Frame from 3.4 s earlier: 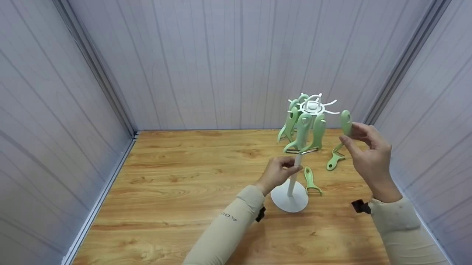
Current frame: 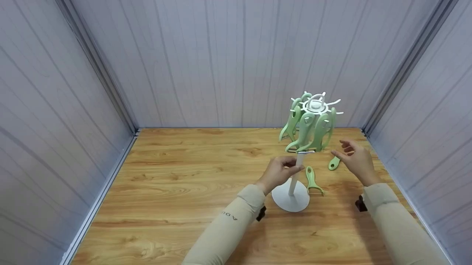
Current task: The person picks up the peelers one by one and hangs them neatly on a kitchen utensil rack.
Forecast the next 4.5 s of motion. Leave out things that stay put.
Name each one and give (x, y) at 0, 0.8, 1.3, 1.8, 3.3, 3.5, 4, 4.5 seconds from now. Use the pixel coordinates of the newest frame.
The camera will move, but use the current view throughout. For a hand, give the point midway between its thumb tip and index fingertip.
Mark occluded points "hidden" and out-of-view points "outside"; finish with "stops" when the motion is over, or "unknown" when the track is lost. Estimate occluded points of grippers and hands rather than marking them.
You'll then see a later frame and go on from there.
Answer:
green peeler: (335, 162) (335, 162) (336, 160) (333, 160) (330, 176) (330, 177) (330, 174) (333, 166)
right hand: (333, 144) (330, 163) (327, 162) (325, 162) (328, 174) (328, 176) (328, 174) (331, 167)

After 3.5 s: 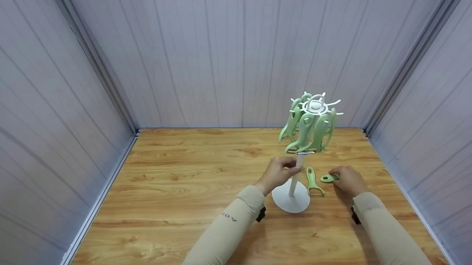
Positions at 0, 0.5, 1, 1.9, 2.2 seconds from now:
green peeler: (330, 177) (330, 175) (333, 166) (339, 146) (342, 139)
right hand: (329, 177) (328, 175) (332, 167) (334, 142) (337, 134)

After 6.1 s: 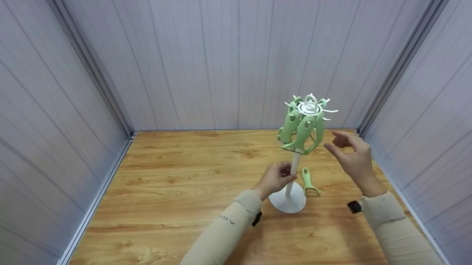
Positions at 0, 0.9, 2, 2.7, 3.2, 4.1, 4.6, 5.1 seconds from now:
green peeler: (308, 182) (308, 182) (308, 182) (307, 179) (307, 179) (315, 174) (319, 165) (324, 158)
right hand: (326, 138) (314, 160) (307, 176) (304, 178) (305, 182) (312, 171) (318, 162) (321, 153)

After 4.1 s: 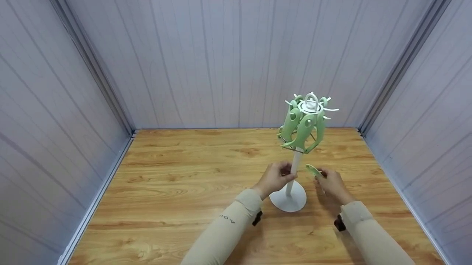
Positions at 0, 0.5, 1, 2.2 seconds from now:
green peeler: (316, 173) (319, 164) (324, 157) (341, 129)
right hand: (313, 170) (319, 161) (321, 152) (340, 125)

